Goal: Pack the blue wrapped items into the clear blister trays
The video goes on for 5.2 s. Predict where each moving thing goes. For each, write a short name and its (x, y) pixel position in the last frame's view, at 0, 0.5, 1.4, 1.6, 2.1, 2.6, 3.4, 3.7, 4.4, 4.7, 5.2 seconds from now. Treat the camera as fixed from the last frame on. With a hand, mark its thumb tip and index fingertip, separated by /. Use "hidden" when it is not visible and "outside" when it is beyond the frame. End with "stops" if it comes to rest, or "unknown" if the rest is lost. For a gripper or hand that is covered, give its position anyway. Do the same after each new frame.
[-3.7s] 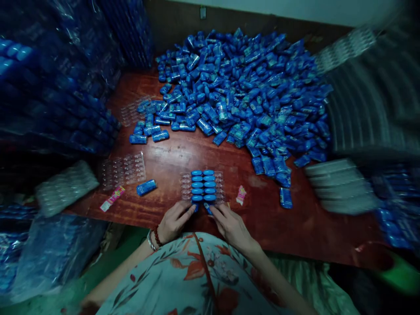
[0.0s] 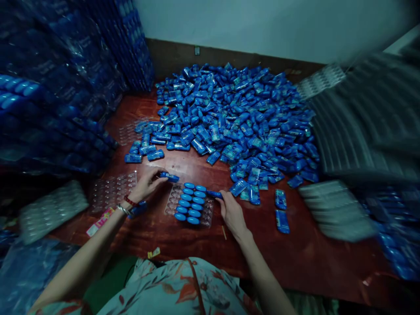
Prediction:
blue wrapped packet: (169, 177) (175, 187) (170, 186) stops
blue wrapped packet: (214, 194) (210, 192) (203, 191) stops
blue wrapped packet: (156, 155) (156, 155) (156, 155) (156, 155) (151, 182) (173, 193) (168, 192) stops
blue wrapped packet: (214, 157) (214, 157) (214, 157) (210, 160) (231, 192) (209, 198) (205, 193) stops
blue wrapped packet: (133, 158) (133, 158) (133, 158) (133, 158) (133, 158) (133, 158) (121, 158) (137, 160) (167, 200) (170, 200) (168, 196)
blue wrapped packet: hidden hidden hidden hidden (220, 179) (220, 179) (217, 178) (221, 183) (205, 203) (205, 202) (204, 198)
left hand: (169, 177)/(169, 173) (168, 192)/(177, 188) (164, 166)/(166, 161) (160, 158)/(159, 152) (154, 182)/(154, 178) (167, 196)/(176, 191) (143, 159)/(132, 157) (142, 163)/(133, 161) (160, 203)/(167, 200) (169, 204)/(174, 205) (134, 205)/(135, 203)
right hand: (219, 198)/(217, 192) (215, 195)/(214, 191) (221, 165)/(220, 161) (209, 159)/(213, 152) (233, 193)/(234, 188) (218, 203)/(209, 198) (219, 176)/(222, 168) (220, 183)/(222, 177) (212, 206)/(206, 200) (208, 204)/(204, 203) (236, 191)/(248, 182)

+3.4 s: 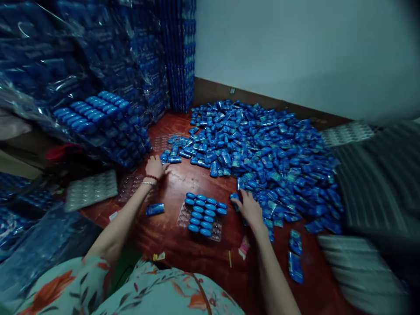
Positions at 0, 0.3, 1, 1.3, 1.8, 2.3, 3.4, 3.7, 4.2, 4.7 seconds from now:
blue wrapped packet: (155, 160) (166, 165) (186, 206) (189, 207) (190, 201) stops
blue wrapped packet: (235, 199) (239, 205) (222, 219) (221, 218) (222, 213) stops
blue wrapped packet: (155, 209) (155, 209) (155, 209) (155, 209) (156, 208) (164, 220) (185, 208) (188, 206) stops
blue wrapped packet: hidden hidden (254, 221) (254, 221) (253, 222) (239, 236) (218, 220) stops
blue wrapped packet: hidden (178, 159) (178, 159) (178, 159) (178, 159) (178, 159) (178, 159) (178, 159) (176, 175) (173, 207)
blue wrapped packet: hidden hidden hidden hidden hidden (250, 222) (250, 222) (249, 218) (236, 237) (219, 229)
left hand: (171, 165)/(163, 161) (169, 168)/(162, 165) (179, 208)/(185, 207) (186, 211)/(189, 213) (157, 203)/(156, 201) (165, 221)/(163, 218) (180, 215)/(190, 210) (178, 171)/(180, 166) (176, 177)/(179, 174) (169, 210)/(167, 202)
right hand: (235, 198)/(239, 191) (235, 205)/(238, 200) (225, 225)/(219, 217) (222, 222)/(217, 220) (251, 217)/(264, 212) (241, 238)/(238, 231) (223, 229)/(219, 216) (247, 219)/(250, 213) (236, 238)/(238, 234) (226, 234)/(219, 228)

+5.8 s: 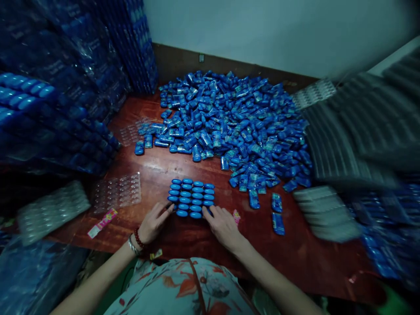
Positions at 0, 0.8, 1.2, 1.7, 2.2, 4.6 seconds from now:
clear blister tray: (190, 199) (190, 199) (190, 199) (190, 199) (190, 199) outside
blue wrapped packet: hidden (235, 183) (243, 193) (173, 234) (168, 214) hidden
blue wrapped packet: (254, 199) (249, 206) (252, 227) (214, 221) (210, 216) hidden
left hand: (167, 213)/(177, 205) (238, 202)/(242, 190) (240, 193)/(242, 189) (169, 235)/(175, 230) (160, 221)/(169, 210) outside
right hand: (207, 216)/(201, 209) (248, 208)/(249, 200) (251, 225)/(251, 217) (220, 226)/(214, 220) (216, 220)/(210, 221) unknown

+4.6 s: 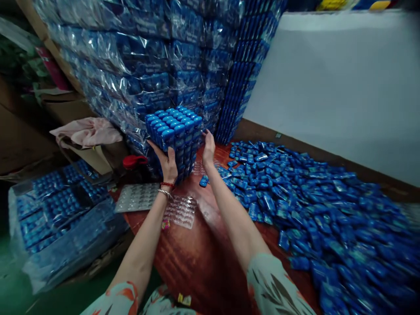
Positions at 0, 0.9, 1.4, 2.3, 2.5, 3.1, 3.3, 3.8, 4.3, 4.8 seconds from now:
clear blister tray: (180, 211) (180, 211) (180, 211) (180, 211) (180, 211) (180, 211) (180, 211) (180, 211) (208, 289) (217, 286)
bunch of blue wrapped packets: hidden (260, 205) (244, 222) (230, 215) (230, 215) hidden hidden hidden hidden hidden
blue wrapped packet: hidden hidden hidden (228, 220) (228, 220) (230, 223) (223, 222) (220, 239) (216, 253) (222, 247)
blue wrapped packet: hidden hidden hidden (250, 237) (254, 244) (253, 245) (266, 245) (226, 253) (233, 264) (241, 267)
left hand: (171, 146)/(150, 138) (259, 202)/(258, 195) (237, 230)/(240, 210) (222, 230)/(221, 222) (213, 218)/(208, 211) (235, 224)/(240, 220) (219, 226)/(229, 217) (212, 245)/(218, 234) (215, 252)/(223, 250) (215, 248)/(221, 242)

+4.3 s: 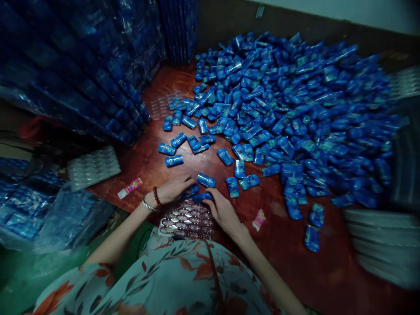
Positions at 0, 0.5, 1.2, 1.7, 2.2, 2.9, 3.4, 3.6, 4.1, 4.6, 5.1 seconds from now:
clear blister tray: (187, 219) (191, 217) (191, 217) (191, 217) (191, 217) (191, 220) (196, 218) (195, 218) (196, 213) stops
blue wrapped packet: (206, 180) (206, 180) (206, 180) (207, 182) (167, 189) (183, 203) (192, 210) (194, 206) (193, 201) stops
blue wrapped packet: (232, 187) (232, 187) (232, 187) (229, 183) (209, 215) (204, 209) (205, 205) stops
bunch of blue wrapped packets: hidden hidden hidden hidden hidden hidden hidden hidden hidden (240, 120) (212, 151)
left hand: (191, 190)/(199, 185) (185, 189)/(190, 182) (188, 204)/(197, 199) (205, 179)/(207, 170) (169, 191)/(169, 188) (181, 208)/(183, 204) (185, 220)/(183, 202) (183, 218)/(185, 200) (181, 202)/(184, 186) (241, 114)/(244, 101) (209, 145)/(214, 133)
right hand: (208, 200)/(203, 192) (214, 202)/(209, 197) (203, 203)/(195, 197) (227, 189)/(229, 178) (215, 220)/(213, 213) (206, 214)/(201, 206) (204, 221)/(193, 212) (197, 217)/(191, 209) (218, 196)/(216, 182) (244, 116)/(249, 110) (215, 160)/(214, 144)

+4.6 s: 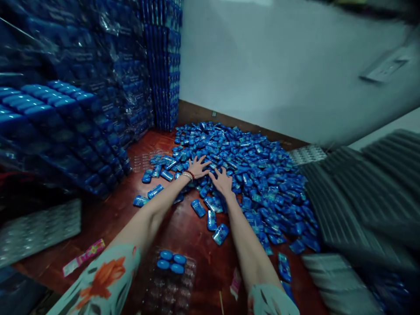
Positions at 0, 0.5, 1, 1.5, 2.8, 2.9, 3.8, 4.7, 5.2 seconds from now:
bunch of blue wrapped packets: (207, 177) (185, 204) (171, 209) stops
blue wrapped packet: hidden hidden (162, 238) (157, 228) (162, 275) (162, 271) stops
blue wrapped packet: hidden hidden (180, 233) (173, 245) (175, 275) (176, 271) stops
blue wrapped packet: hidden hidden (127, 225) (127, 225) (127, 225) (127, 225) (149, 296) (162, 277) (162, 277)
blue wrapped packet: hidden hidden hidden hidden (209, 265) (210, 262) (177, 292) (177, 277) (177, 277)
blue wrapped packet: hidden hidden hidden hidden (146, 220) (146, 220) (146, 220) (146, 220) (131, 265)
blue wrapped packet: hidden hidden hidden hidden (212, 248) (212, 248) (212, 248) (211, 247) (185, 300)
left hand: (209, 171)/(210, 162) (184, 197)/(188, 185) (158, 235)/(163, 233) (158, 230)/(165, 218) (148, 276)/(159, 263) (139, 253)/(146, 238) (141, 303)/(152, 288) (148, 246)/(148, 231) (127, 277)/(131, 258)
right hand: (210, 173)/(214, 168) (189, 212)/(188, 196) (189, 248)/(178, 236) (184, 245)/(175, 232) (188, 284)/(184, 267) (206, 281)/(197, 262) (189, 302)/(173, 289) (216, 260)/(210, 242) (197, 304)/(187, 290)

